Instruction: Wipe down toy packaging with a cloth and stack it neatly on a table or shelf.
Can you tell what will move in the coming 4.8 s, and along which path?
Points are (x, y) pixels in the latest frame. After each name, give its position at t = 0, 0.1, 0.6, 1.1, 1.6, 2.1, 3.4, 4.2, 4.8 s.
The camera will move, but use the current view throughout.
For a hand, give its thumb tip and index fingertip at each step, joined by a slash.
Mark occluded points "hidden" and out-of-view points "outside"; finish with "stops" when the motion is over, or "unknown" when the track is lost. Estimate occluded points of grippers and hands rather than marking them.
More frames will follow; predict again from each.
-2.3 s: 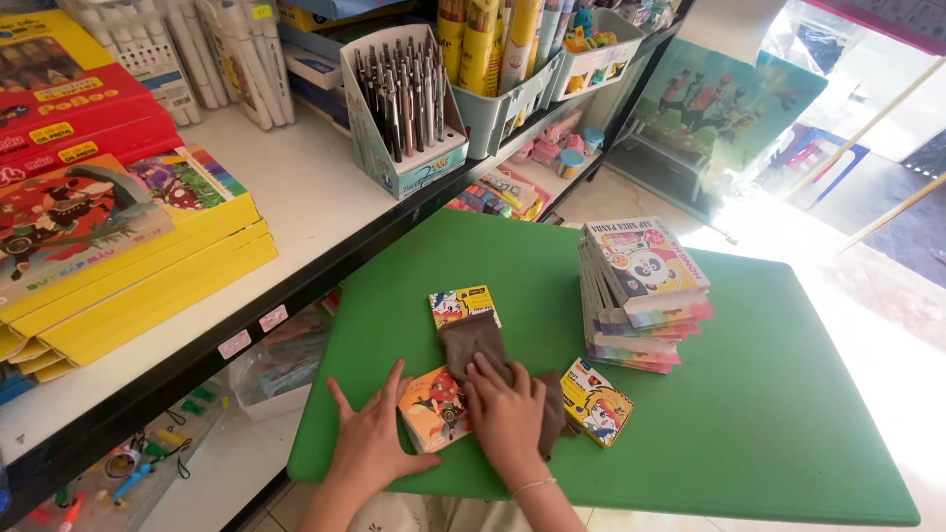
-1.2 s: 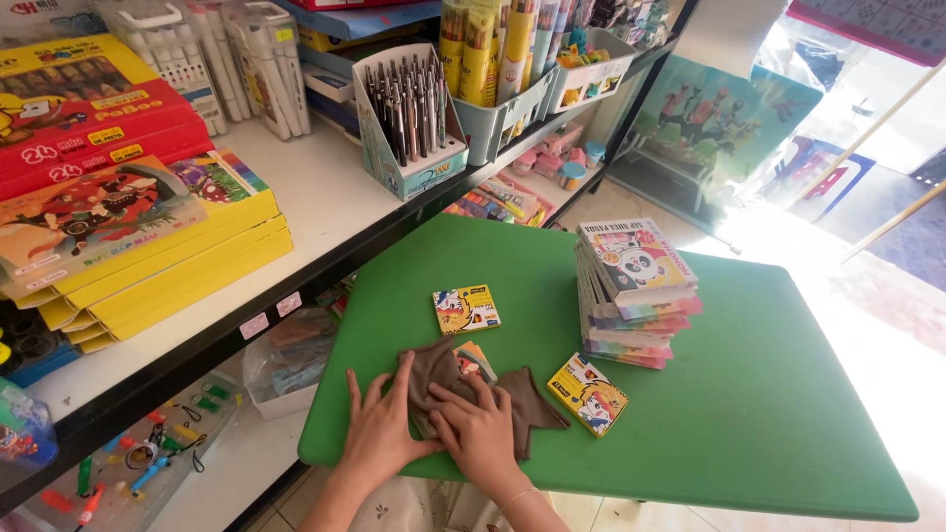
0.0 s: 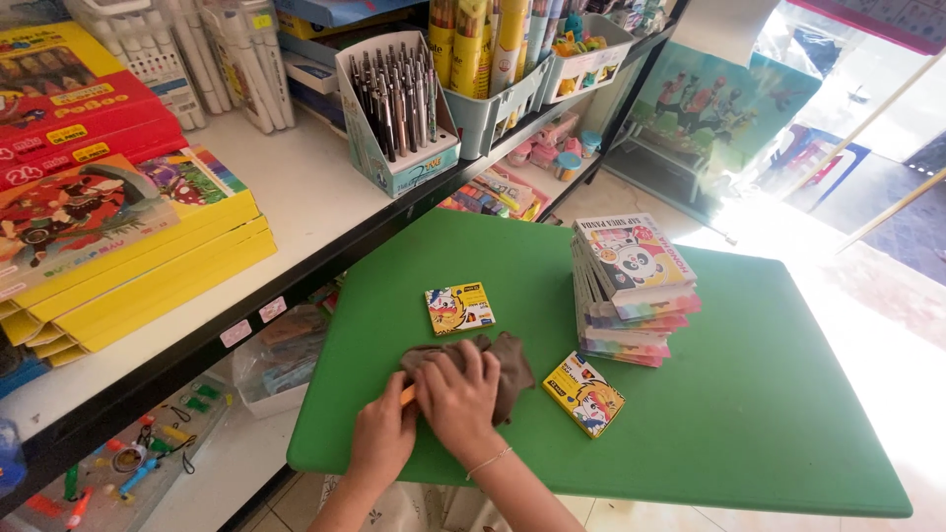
brown cloth: (480, 369) (470, 368) (479, 456) (477, 470) (442, 482) (461, 469) (457, 382) (453, 404) (525, 370)
orange box with red car picture: (421, 390) (413, 387) (415, 410) (420, 414) (446, 400) (450, 403) (131, 187) (82, 205) (82, 205)
left hand: (417, 402)/(409, 379) (413, 396)/(401, 379) (350, 389)/(374, 379) (363, 390)/(379, 383) (390, 371)/(396, 378) (398, 370)/(401, 375) (54, 306)/(7, 257) (307, 341)/(311, 325) (462, 363)/(445, 292)
right hand: (415, 373)/(424, 367) (419, 367)/(426, 361) (473, 375)/(463, 374) (478, 385)/(472, 394) (489, 408)/(462, 399) (516, 333)/(478, 305) (170, 215)/(128, 173) (416, 382)/(426, 310) (546, 372)/(549, 335)

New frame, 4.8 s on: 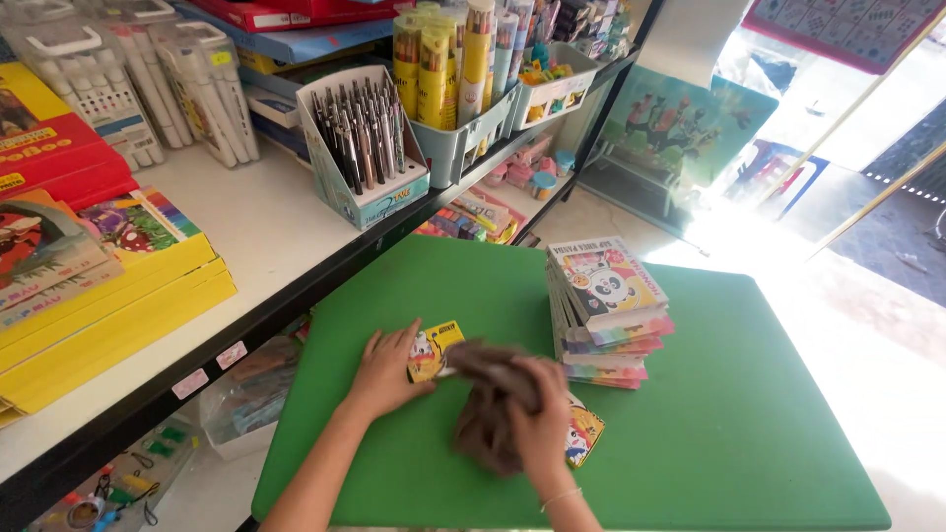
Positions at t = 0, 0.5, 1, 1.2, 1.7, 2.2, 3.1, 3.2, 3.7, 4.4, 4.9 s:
brown cloth: (492, 402) (478, 377) (516, 373) (505, 385) (499, 387) (471, 417) (477, 396) (487, 394) stops
small yellow crayon box: (435, 352) (431, 402) (439, 399) (434, 404) (449, 380) (395, 359) (363, 375) (348, 362) (193, 216) (131, 211) (143, 206)
left hand: (433, 391)/(414, 318) (440, 437)/(389, 346) (441, 438)/(393, 346) (438, 441)/(404, 347) (449, 417)/(443, 380) (383, 401)/(403, 390) (381, 406)/(357, 363) (382, 394)/(346, 352) (181, 303)/(162, 259) (94, 276)/(74, 245) (88, 280)/(52, 249)
right hand: (516, 400)/(518, 363) (460, 405)/(452, 373) (477, 394)/(466, 361) (478, 398)/(475, 368) (467, 375)/(447, 394) (415, 402)/(401, 375) (444, 341)/(454, 305) (415, 358)/(414, 326) (252, 208)/(235, 183) (172, 179)/(192, 172) (206, 181)/(222, 155)

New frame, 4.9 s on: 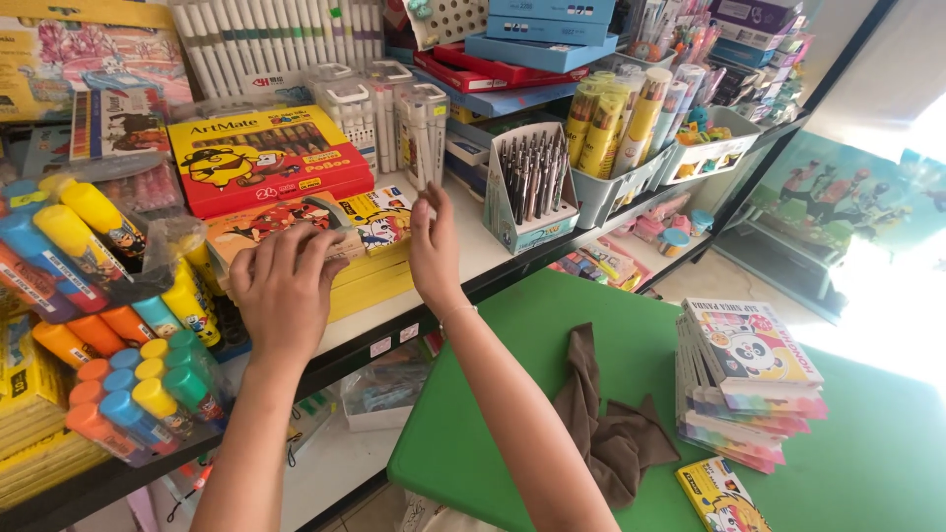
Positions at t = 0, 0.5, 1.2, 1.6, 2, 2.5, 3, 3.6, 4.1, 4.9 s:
left hand: (341, 259)/(332, 234) (330, 372)/(259, 336) (339, 356)/(242, 324) (331, 357)/(251, 321) (322, 305)/(302, 278) (322, 265)/(316, 225) (312, 317)/(236, 285) (339, 365)/(251, 339) (339, 359)/(247, 333) (343, 288)/(331, 251)
right hand: (421, 202)/(428, 185) (408, 238)/(402, 232) (418, 242)/(407, 240) (427, 238)/(418, 235) (414, 236)/(417, 228) (409, 230)/(433, 219) (406, 243)/(428, 222) (429, 238)/(417, 233) (427, 239)/(420, 232) (415, 235)/(433, 209)

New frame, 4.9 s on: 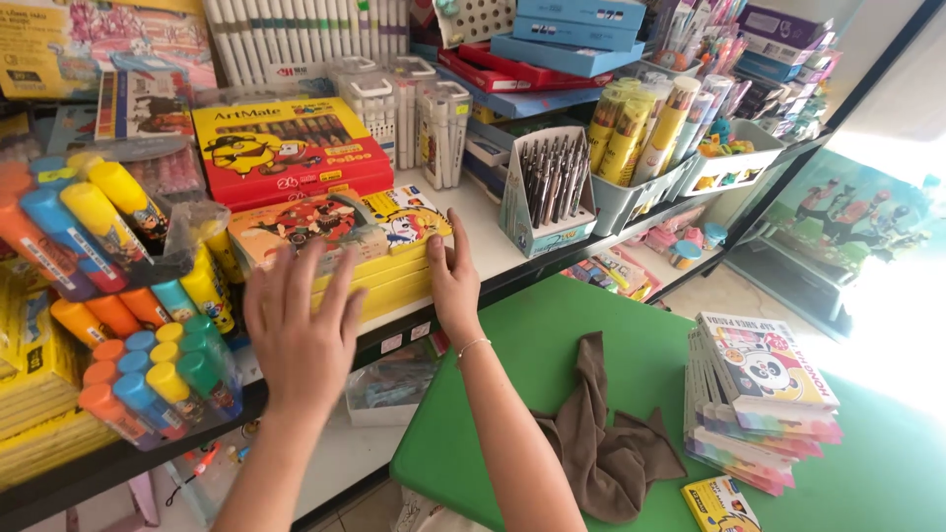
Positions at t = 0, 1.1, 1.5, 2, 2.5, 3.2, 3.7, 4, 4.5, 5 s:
left hand: (360, 290)/(350, 252) (356, 281)/(334, 225) (353, 321)/(327, 233) (341, 323)/(322, 235) (336, 310)/(303, 244) (349, 304)/(308, 249) (381, 312)/(344, 266) (461, 336)/(436, 285) (663, 502)/(678, 441) (661, 524)/(631, 449)
right hand: (434, 238)/(453, 211) (395, 267)/(441, 236) (382, 305)/(440, 239) (385, 306)/(446, 233) (408, 275)/(458, 214) (411, 263)/(452, 225) (397, 297)/(450, 240) (456, 322)/(501, 265) (663, 480)/(717, 441) outside/(775, 503)

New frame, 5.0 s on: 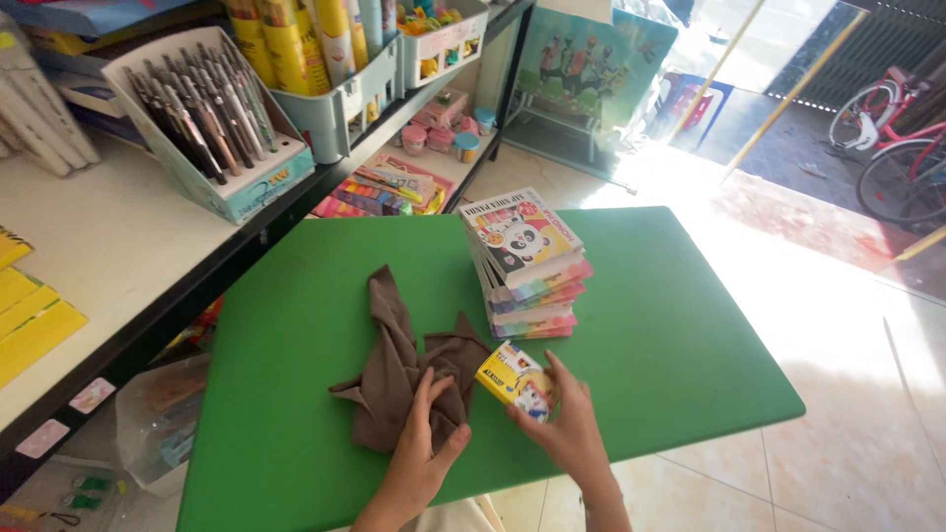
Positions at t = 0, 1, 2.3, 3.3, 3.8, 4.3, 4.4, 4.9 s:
brown cloth: (406, 377) (369, 420) (365, 398) (334, 422) (336, 411) stops
small yellow crayon box: (517, 381) (314, 408) (323, 429) (151, 387) (80, 355) outside outside outside
left hand: (469, 426)/(429, 371) (271, 402)/(319, 369) (293, 405)/(328, 390) (51, 386)/(69, 361) (18, 392)/(12, 340) outside outside outside
right hand: (509, 413)/(552, 350) (301, 476)/(309, 406) (347, 365)/(348, 346) (348, 346)/(337, 322) (133, 403)/(72, 388) outside outside outside

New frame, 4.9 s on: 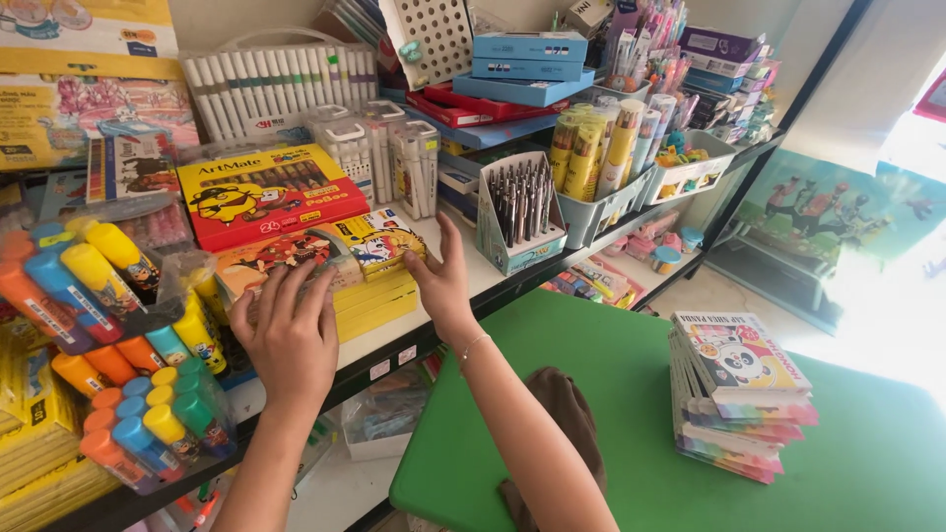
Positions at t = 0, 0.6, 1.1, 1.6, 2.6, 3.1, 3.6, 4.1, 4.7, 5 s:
brown cloth: (559, 432) (559, 432) (559, 432) (649, 522) (604, 458) (615, 480) (626, 480) (620, 494) (645, 499) (616, 476)
panda crayon box: (741, 353) (741, 353) (741, 353) (749, 358) (581, 451) (579, 446) (580, 449) (591, 458) (595, 447) (572, 464)
left hand: (327, 297)/(328, 272) (373, 301)/(367, 279) (567, 392)/(563, 369) (720, 360)/(689, 363) (544, 458)/(546, 405) (542, 445)/(540, 412) (536, 444)/(545, 412) (556, 407)/(569, 393) (564, 381)/(578, 370) (543, 418)/(544, 400)
right hand: (408, 253)/(437, 214) (423, 276)/(445, 242) (538, 402)/(542, 373) (628, 515)/(639, 454) (566, 468)/(560, 417) (595, 485)/(581, 433) (598, 468)/(592, 428) (587, 512)/(589, 487) (594, 477)/(589, 444) (580, 412)/(576, 393)

